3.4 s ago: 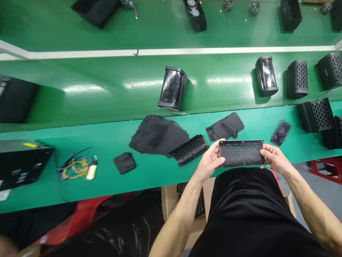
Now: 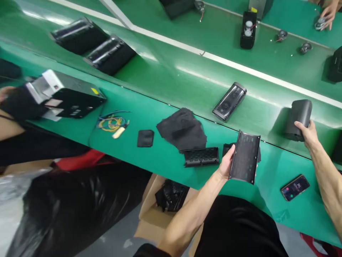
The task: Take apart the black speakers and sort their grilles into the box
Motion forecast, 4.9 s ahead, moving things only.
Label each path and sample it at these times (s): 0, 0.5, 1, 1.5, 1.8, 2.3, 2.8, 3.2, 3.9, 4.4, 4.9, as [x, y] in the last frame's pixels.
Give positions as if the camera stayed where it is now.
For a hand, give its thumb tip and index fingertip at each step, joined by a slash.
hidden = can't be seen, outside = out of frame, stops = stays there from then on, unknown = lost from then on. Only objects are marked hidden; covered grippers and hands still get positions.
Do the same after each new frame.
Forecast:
black mesh-lined grille: [245, 157] [250, 181] hidden hidden hidden [278, 209] [264, 225] [264, 230] [264, 246] [256, 254] outside
black speaker body: [298, 120] [277, 186] [269, 202] [277, 190] [277, 208] [300, 206] [271, 213] [270, 215] [269, 226] [261, 235] [261, 239]
left hand: [234, 145]/[253, 157] [242, 177]/[264, 165] [251, 197]/[267, 170] [254, 187]/[258, 153] [248, 206]/[262, 154] [253, 192]/[269, 185] [251, 219]/[255, 172] [244, 215]/[248, 174] [245, 240]/[249, 185] [239, 247]/[242, 196] [236, 256]/[242, 200]
right hand: [293, 124]/[302, 121] [278, 202]/[299, 164] [269, 217]/[291, 176] [276, 227]/[314, 204] [289, 247]/[313, 206] [273, 236]/[309, 191] [275, 233]/[291, 196] [284, 248]/[297, 212] outside/[295, 216] outside/[284, 223] outside/[283, 226]

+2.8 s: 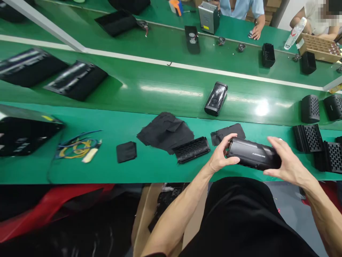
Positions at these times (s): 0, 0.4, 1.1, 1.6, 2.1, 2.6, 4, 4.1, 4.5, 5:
black mesh-lined grille: [252, 165] [255, 163] [257, 174] [253, 186] [254, 190] [252, 194] [250, 171] [252, 167] [252, 166] [247, 171]
black speaker body: [254, 154] [253, 154] [256, 164] [254, 175] [254, 178] [253, 182] [251, 168] [252, 166] [251, 165] [247, 162]
left hand: [240, 159]/[237, 135] [234, 158]/[231, 136] [239, 174]/[235, 146] [237, 184]/[233, 159] [237, 192]/[234, 161] [234, 190]/[233, 165] [234, 165]/[233, 151] [235, 166]/[233, 150] [235, 165]/[233, 149] [228, 162]/[229, 145]
right hand: [262, 170]/[265, 140] [267, 169]/[272, 150] [272, 181]/[275, 158] [271, 189]/[271, 169] [273, 193]/[271, 172] [270, 195]/[274, 174] [267, 169]/[264, 168] [267, 168]/[264, 169] [267, 167]/[262, 166] [262, 180]/[265, 158]

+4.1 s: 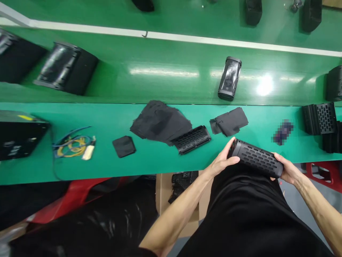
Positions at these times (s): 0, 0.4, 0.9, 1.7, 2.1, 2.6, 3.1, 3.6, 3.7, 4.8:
black mesh-lined grille: [257, 159] [257, 159] [253, 167] hidden hidden [298, 80] stops
black speaker body: [256, 156] [256, 156] [253, 155] hidden hidden [294, 82] stops
black perforated grille: [192, 140] [192, 140] [192, 140] [192, 140] [193, 141] [208, 150] [243, 151] [249, 149] [250, 150] [246, 154]
black mesh cloth sheet: [231, 121] [231, 121] [231, 121] [231, 121] [231, 121] [230, 123] [235, 140] [246, 154] [247, 154] [248, 156]
left hand: [238, 156]/[235, 138] [239, 156]/[235, 136] [230, 154]/[230, 134] [195, 142]/[197, 148] [178, 143]/[174, 142] [193, 147]/[195, 147] [238, 146]/[235, 146] [239, 143]/[238, 142] [239, 143]/[238, 142] [230, 145]/[231, 139]
right hand: [272, 155]/[268, 155] [272, 154]/[267, 152] [269, 171]/[271, 146] unknown

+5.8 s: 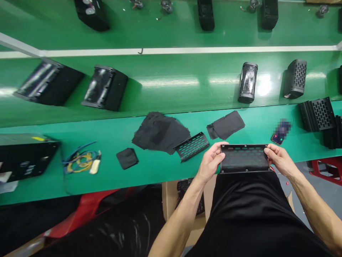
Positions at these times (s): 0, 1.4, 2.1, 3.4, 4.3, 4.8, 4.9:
black speaker body: [248, 82] [248, 82] [248, 82] [247, 108] [241, 122] [247, 118] [247, 125]
black perforated grille: [245, 158] [244, 155] [243, 154] [211, 128] hidden hidden hidden
black mesh cloth sheet: [245, 159] [244, 157] [244, 157] [221, 127] hidden hidden hidden
left hand: [226, 153]/[228, 145] [224, 150]/[226, 142] [218, 135]/[235, 140] [199, 131]/[216, 114] [213, 141]/[220, 115] [207, 133]/[200, 97] [207, 142]/[198, 93]
right hand: [264, 149]/[268, 155] [263, 148]/[264, 148] [262, 140]/[262, 146] [234, 111]/[242, 85] [240, 150]/[251, 107] [257, 151]/[276, 119] [263, 157]/[277, 123]

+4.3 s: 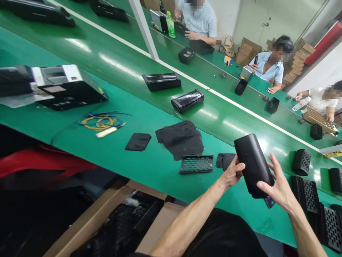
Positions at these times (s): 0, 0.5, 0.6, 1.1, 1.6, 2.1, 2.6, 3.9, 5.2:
black speaker body: [254, 166] [265, 164] [265, 169] [272, 171] [258, 186] [264, 192] [257, 196] [261, 169] [278, 142]
black perforated grille: hidden hidden hidden [262, 178] [254, 196] [261, 203] [254, 208] [259, 173] [279, 142]
black perforated grille: [196, 164] [196, 164] [196, 164] [196, 164] [196, 164] [196, 164] [196, 164] [196, 164] [191, 172]
left hand: [244, 165]/[247, 152] [248, 157]/[245, 136] [246, 162]/[248, 134] [244, 171]/[251, 168] [248, 188]/[248, 164] [243, 189]/[242, 170] [240, 191]/[236, 179] [242, 170]/[239, 163] [182, 167]/[175, 168]
right hand: [256, 183]/[271, 157] [270, 188]/[285, 173] [274, 195]/[286, 176] [267, 193]/[282, 170] [261, 211]/[264, 179] [270, 217]/[275, 199] [266, 210]/[265, 202] [262, 198]/[260, 192] [265, 162]/[261, 164]

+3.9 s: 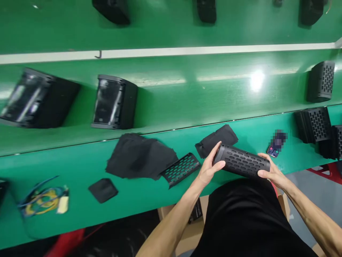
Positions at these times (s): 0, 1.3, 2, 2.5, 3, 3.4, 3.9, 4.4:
black speaker body: [242, 160] [255, 101] stops
black perforated grille: [242, 163] [262, 92] stops
black perforated grille: [181, 170] [185, 165] [187, 163] [185, 170] [213, 162] [223, 166] [227, 162] [233, 157]
black mesh cloth sheet: [218, 139] [218, 139] [222, 139] [222, 145] [216, 179] [224, 162] [227, 165] [231, 160]
black mesh cloth piece: hidden hidden hidden hidden hidden hidden [132, 194] [114, 218]
left hand: [224, 160]/[221, 141] [167, 175]/[162, 179] [167, 169]/[166, 166] [161, 182]/[163, 178] [194, 172]/[197, 165] [203, 173]/[207, 164] [215, 171]/[209, 160] [147, 193]/[136, 194]
right hand: [259, 172]/[258, 155] [252, 123]/[249, 125] [234, 135]/[238, 132] [230, 146]/[233, 143] [219, 179]/[224, 170] [233, 162]/[235, 160] [234, 165]/[242, 162] [237, 164]/[242, 154]

